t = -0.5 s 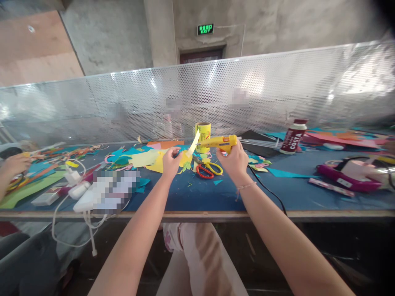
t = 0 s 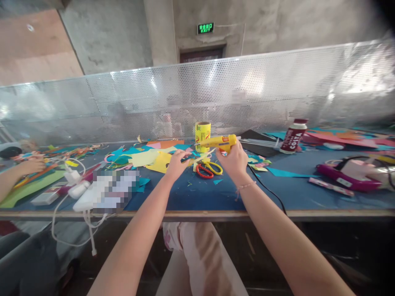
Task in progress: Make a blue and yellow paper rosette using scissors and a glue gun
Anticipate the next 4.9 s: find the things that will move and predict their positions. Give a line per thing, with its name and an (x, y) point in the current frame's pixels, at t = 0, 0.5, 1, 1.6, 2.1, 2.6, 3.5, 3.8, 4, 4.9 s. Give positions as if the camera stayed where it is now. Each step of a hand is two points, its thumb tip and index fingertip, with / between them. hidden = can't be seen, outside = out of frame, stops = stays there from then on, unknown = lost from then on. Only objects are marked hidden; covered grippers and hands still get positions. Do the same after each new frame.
yellow glue gun: (222, 142) (219, 143) (215, 148) (210, 150) (210, 150) (211, 150) (216, 147) stops
left hand: (187, 159)/(192, 155) (185, 158)/(187, 155) (185, 156)/(189, 152) (188, 156)/(190, 152) (187, 156)/(190, 152) (189, 155)/(190, 152) (183, 152)/(183, 151) (182, 152)/(180, 151) stops
right hand: (219, 149)/(226, 141) (217, 150)/(224, 143) (214, 154)/(219, 146) (214, 155)/(217, 149) (215, 155)/(218, 151) (216, 154)/(218, 150) (219, 153)/(223, 147) stops

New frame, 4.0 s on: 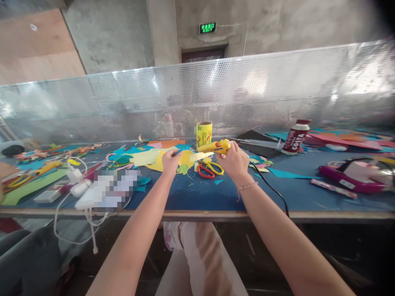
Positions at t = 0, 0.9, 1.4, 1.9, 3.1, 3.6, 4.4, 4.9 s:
left hand: (182, 152)/(181, 151) (182, 153)/(179, 151) (182, 159)/(180, 148) (181, 157)/(185, 151) (187, 155)/(191, 152) stops

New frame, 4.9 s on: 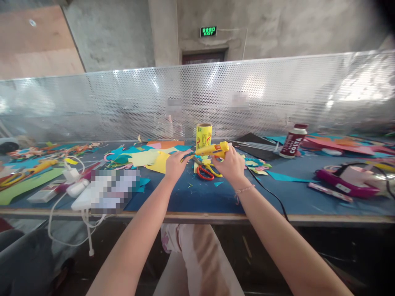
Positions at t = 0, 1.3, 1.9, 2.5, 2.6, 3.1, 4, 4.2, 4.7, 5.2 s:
yellow glue gun: (215, 149) (221, 146) (223, 145) (217, 149) (215, 149) (213, 152) stops
left hand: (190, 156)/(191, 152) (185, 154)/(184, 152) (184, 159)/(181, 154) (185, 157)/(188, 152) stops
right hand: (213, 155)/(221, 146) (216, 153)/(225, 147) (217, 153)/(225, 146) (213, 155)/(221, 147) (212, 155)/(219, 148) (211, 156)/(218, 151) (216, 157)/(218, 154) stops

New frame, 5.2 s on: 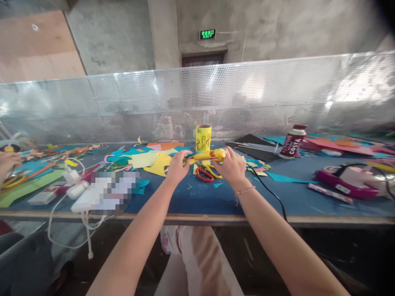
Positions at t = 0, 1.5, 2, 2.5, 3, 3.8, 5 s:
yellow glue gun: (212, 155) (220, 148) (221, 144) (238, 144) (260, 152) (299, 167) (299, 167)
blue and yellow paper rosette: (188, 160) (182, 154) (178, 154) (181, 147) (186, 151) (189, 162) (190, 164)
left hand: (188, 159)/(191, 153) (174, 153)/(172, 149) (172, 156)/(172, 152) (177, 155)/(174, 152) (179, 155)/(177, 153) (184, 161)/(180, 147) (188, 160)/(186, 156)
right hand: (216, 158)/(219, 155) (220, 156)/(225, 147) (215, 154)/(226, 148) (236, 154)/(239, 150) unknown

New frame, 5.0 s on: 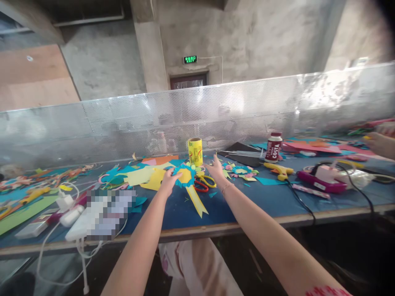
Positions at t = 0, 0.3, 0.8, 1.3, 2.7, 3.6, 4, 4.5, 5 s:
blue and yellow paper rosette: (185, 176) (186, 178) (186, 179) (184, 181) (180, 189) stops

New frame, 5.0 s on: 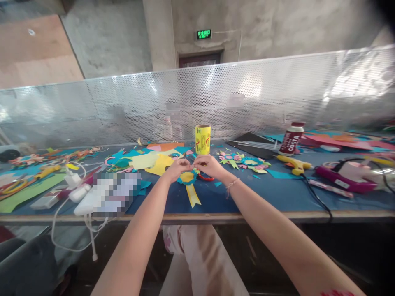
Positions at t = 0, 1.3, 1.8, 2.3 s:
red and yellow handled scissors: (206, 177) (205, 170) (216, 154) (213, 156)
right hand: (195, 165)/(193, 168) (203, 173)/(205, 172) (206, 159)/(208, 160) (198, 160)/(206, 158)

